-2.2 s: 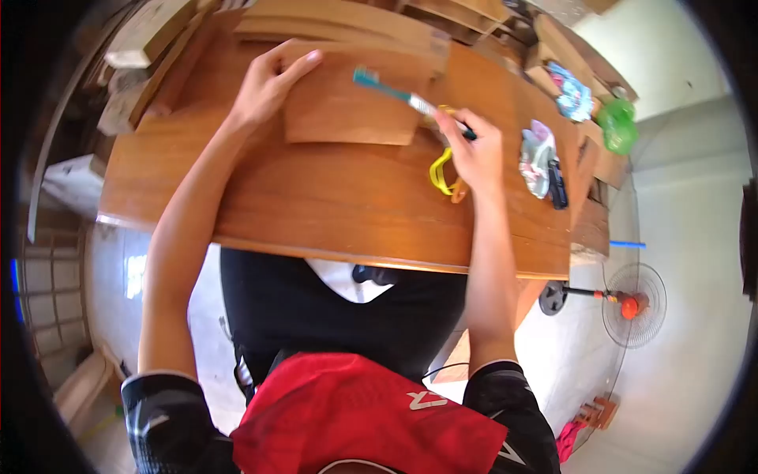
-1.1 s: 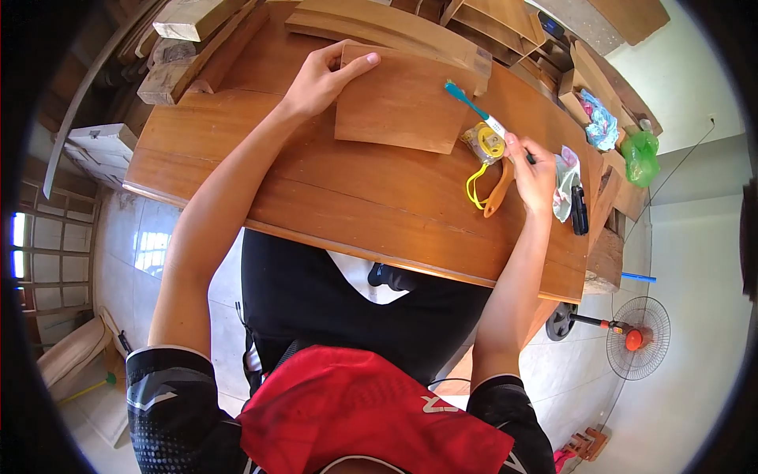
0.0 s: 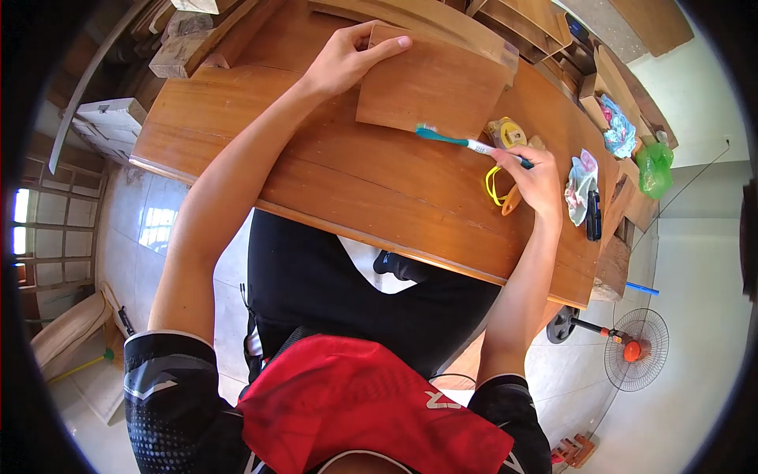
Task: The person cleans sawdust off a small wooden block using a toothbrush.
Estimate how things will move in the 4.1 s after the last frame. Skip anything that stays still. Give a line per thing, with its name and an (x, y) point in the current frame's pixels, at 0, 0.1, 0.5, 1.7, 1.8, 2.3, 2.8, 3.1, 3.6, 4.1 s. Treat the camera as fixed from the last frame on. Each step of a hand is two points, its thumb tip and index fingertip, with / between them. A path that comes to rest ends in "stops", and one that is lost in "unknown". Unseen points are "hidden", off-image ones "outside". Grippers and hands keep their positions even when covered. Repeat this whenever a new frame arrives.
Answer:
teal and white toothbrush: (474, 145) (495, 123) (455, 143) (487, 147) (500, 131) (521, 124) (501, 162) (515, 141) (498, 149) (537, 123)
right hand: (496, 154)/(498, 156) (511, 138)/(512, 142) (478, 153)/(484, 157) (512, 151)/(514, 158) (521, 143)/(520, 151) (527, 152)/(528, 158) (527, 161)/(527, 167) (532, 153)/(530, 159) (514, 157)/(518, 157) (547, 144)/(549, 147)

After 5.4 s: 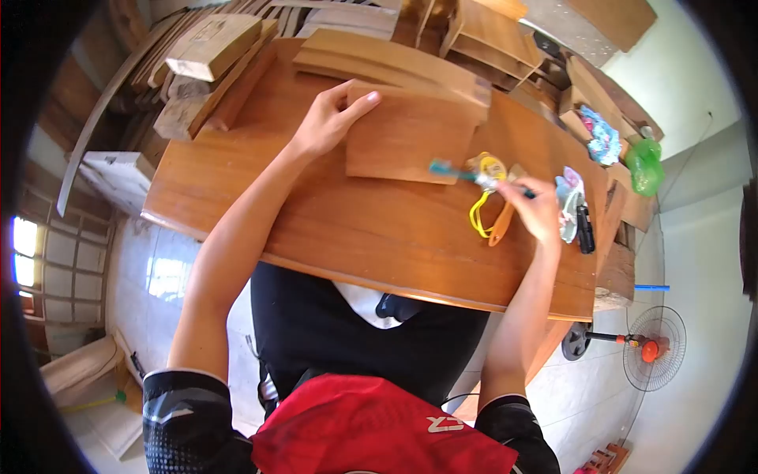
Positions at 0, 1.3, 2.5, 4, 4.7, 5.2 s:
teal and white toothbrush: (483, 180) (457, 174) (480, 131) (435, 161) (434, 162) (423, 175)
small wooden block: (409, 135) (408, 135) (402, 137) (410, 118) stops
left hand: (374, 94)/(371, 103) (375, 94)/(376, 98) (386, 113)/(371, 102) (394, 144)/(393, 104) stops
right hand: (500, 182)/(506, 191) (476, 182)/(483, 183) (493, 159)/(498, 144) (443, 183)/(443, 194) (442, 184)/(437, 194) (438, 188)/(432, 192)

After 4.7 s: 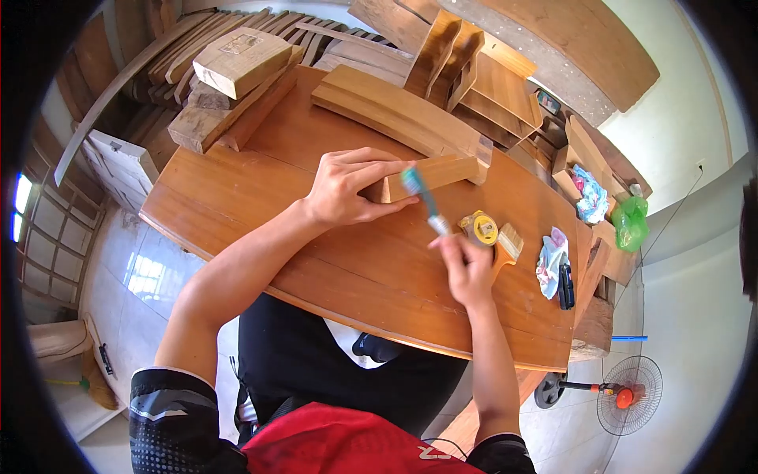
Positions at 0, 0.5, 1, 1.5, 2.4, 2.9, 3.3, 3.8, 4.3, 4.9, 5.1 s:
teal and white toothbrush: (435, 218) (424, 230) (425, 230) (420, 236) (451, 208) (453, 207) (440, 216) (464, 198) (471, 197) (464, 199) (473, 195)
left hand: (405, 199)/(409, 164) (404, 200)/(413, 164) (408, 205)/(416, 170) (409, 207)/(419, 171) (405, 199)/(413, 163) (402, 198)/(408, 164) (404, 197)/(413, 164) (407, 193)/(414, 160) (404, 190)/(411, 156) (402, 186)/(408, 151) (400, 181)/(405, 149)
right hand: (440, 241)/(433, 248) (436, 244)/(429, 246) (436, 247)/(427, 249) (435, 249)/(430, 249) (457, 230)/(448, 236) (454, 229)/(447, 234) (449, 236)/(441, 238) (468, 222)/(459, 226) (464, 224)/(453, 231) (464, 225)/(458, 230) (475, 219)/(469, 227)

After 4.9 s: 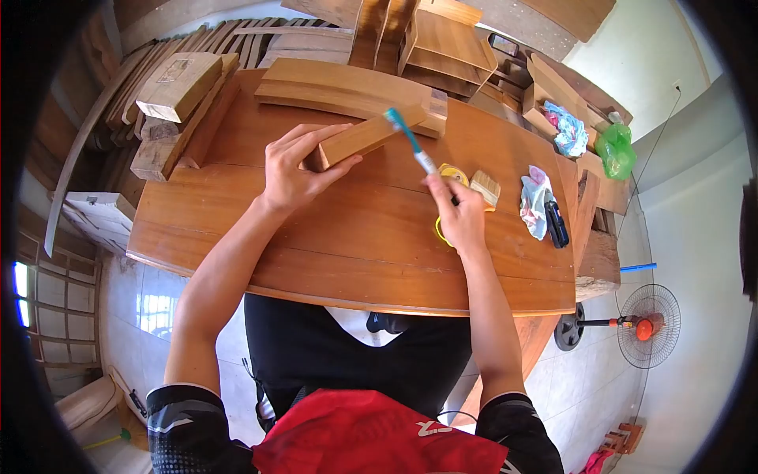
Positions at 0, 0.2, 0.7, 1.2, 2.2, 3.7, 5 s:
teal and white toothbrush: (420, 155) (430, 149) (412, 161) (438, 150) (419, 161) (413, 171) (403, 174)
small wooden block: (370, 135) (365, 134) (369, 136) (368, 134) (371, 137) (376, 141) (380, 147)
left hand: (350, 157)/(345, 122) (348, 154)/(342, 121) (351, 155)/(344, 122) (352, 155)/(344, 123) (355, 160)/(349, 126) (356, 167)/(353, 129) (362, 173)/(361, 137)
right hand: (425, 181)/(424, 188) (436, 172)/(435, 182) (424, 183)/(422, 190) (440, 174)/(436, 181) (432, 181)/(429, 183) (424, 191)/(420, 198) (413, 197)/(413, 198)

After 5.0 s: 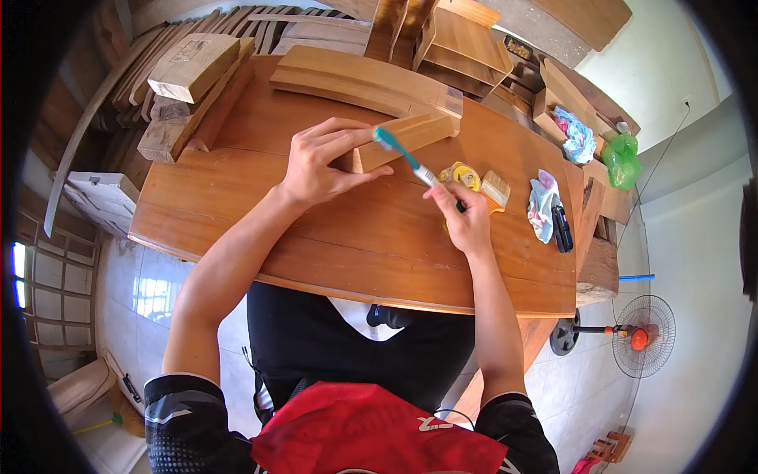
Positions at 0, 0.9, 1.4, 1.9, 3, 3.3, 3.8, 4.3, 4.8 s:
teal and white toothbrush: (419, 169) (419, 170) (430, 158) (384, 170) (440, 137) (407, 152) (440, 140) (453, 138) (440, 148)
small wooden block: (400, 141) (396, 138) (397, 137) (387, 127) (384, 128) (384, 125) (386, 127) (391, 132) (396, 145)
left hand: (380, 166)/(382, 129) (381, 163)/(379, 126) (379, 161)/(376, 125) (373, 151)/(366, 114) (361, 143)/(356, 111) (364, 145)/(356, 111) (367, 145)/(363, 112) (370, 156)/(367, 121) (375, 168)/(373, 132)
right hand: (428, 193)/(427, 194) (430, 189)/(427, 203) (437, 179)/(437, 194) (403, 177)/(413, 176) (448, 158)/(447, 137) (426, 169)/(419, 149) (449, 156)/(446, 140) (462, 155)/(458, 142) (452, 160)/(452, 148)

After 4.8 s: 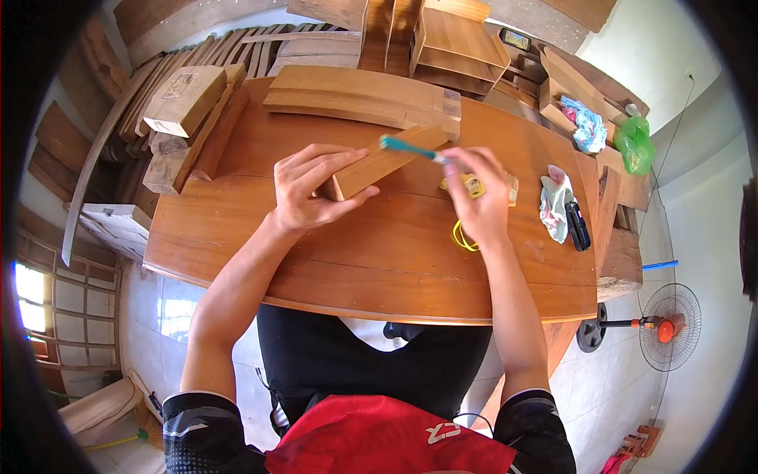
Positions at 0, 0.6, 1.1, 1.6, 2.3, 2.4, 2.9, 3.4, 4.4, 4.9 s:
teal and white toothbrush: (435, 156) (429, 172) (408, 177) (405, 173) (462, 149) (432, 159) (419, 169) (438, 153) (458, 151) (434, 166)
left hand: (368, 185)/(359, 149) (375, 191)/(365, 159) (372, 194)/(360, 161) stops
right hand: (448, 168)/(446, 155) (432, 176)/(436, 167) (421, 178)/(424, 170) (413, 179)/(417, 171) (463, 157)/(465, 148) (439, 167)/(441, 157) (426, 174)/(428, 162) (444, 160)/(445, 150) (460, 161)/(462, 150) (438, 172)/(444, 167)

